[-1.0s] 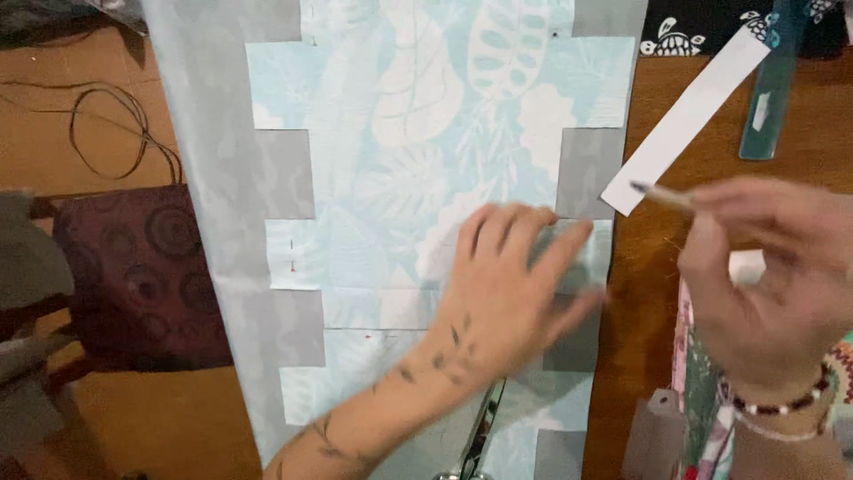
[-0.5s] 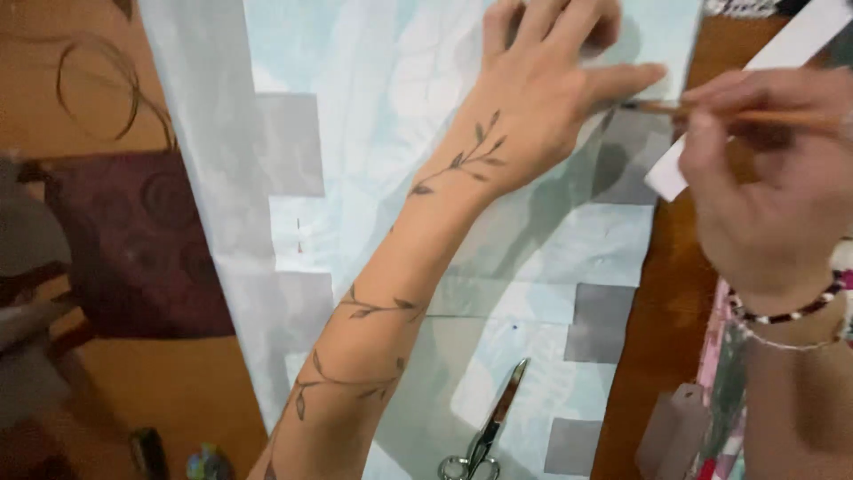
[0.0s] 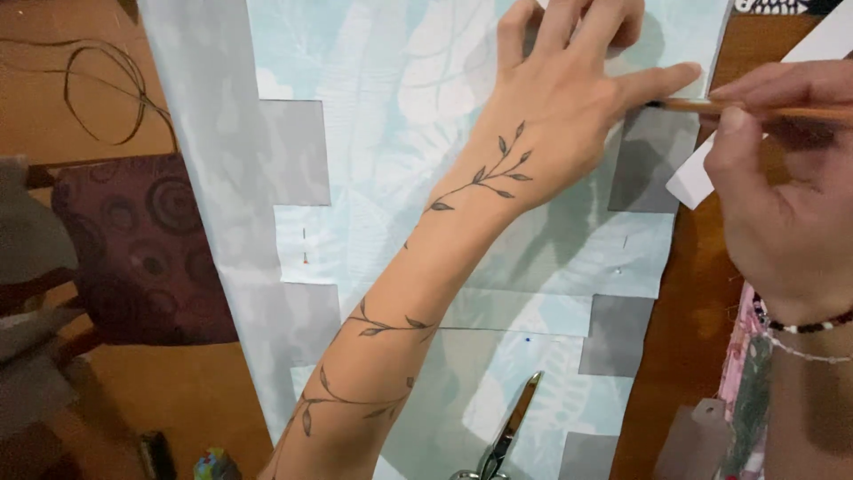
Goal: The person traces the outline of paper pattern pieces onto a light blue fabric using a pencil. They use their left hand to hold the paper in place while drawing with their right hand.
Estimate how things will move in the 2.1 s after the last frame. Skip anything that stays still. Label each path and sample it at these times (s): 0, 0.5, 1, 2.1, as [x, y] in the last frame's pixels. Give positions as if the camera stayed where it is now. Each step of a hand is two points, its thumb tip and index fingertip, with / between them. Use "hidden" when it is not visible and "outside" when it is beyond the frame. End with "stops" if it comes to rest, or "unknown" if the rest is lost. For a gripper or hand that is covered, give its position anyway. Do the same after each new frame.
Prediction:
wooden pencil: [753, 111] [775, 108] [792, 104] [725, 142]
left hand: [592, 86]/[686, 81] [566, 101]/[692, 77] [600, 95]/[700, 68] [607, 212]/[598, 105]
right hand: [738, 102]/[740, 101] [761, 100]/[759, 94] [780, 106]/[780, 92] [688, 128]/[697, 119]

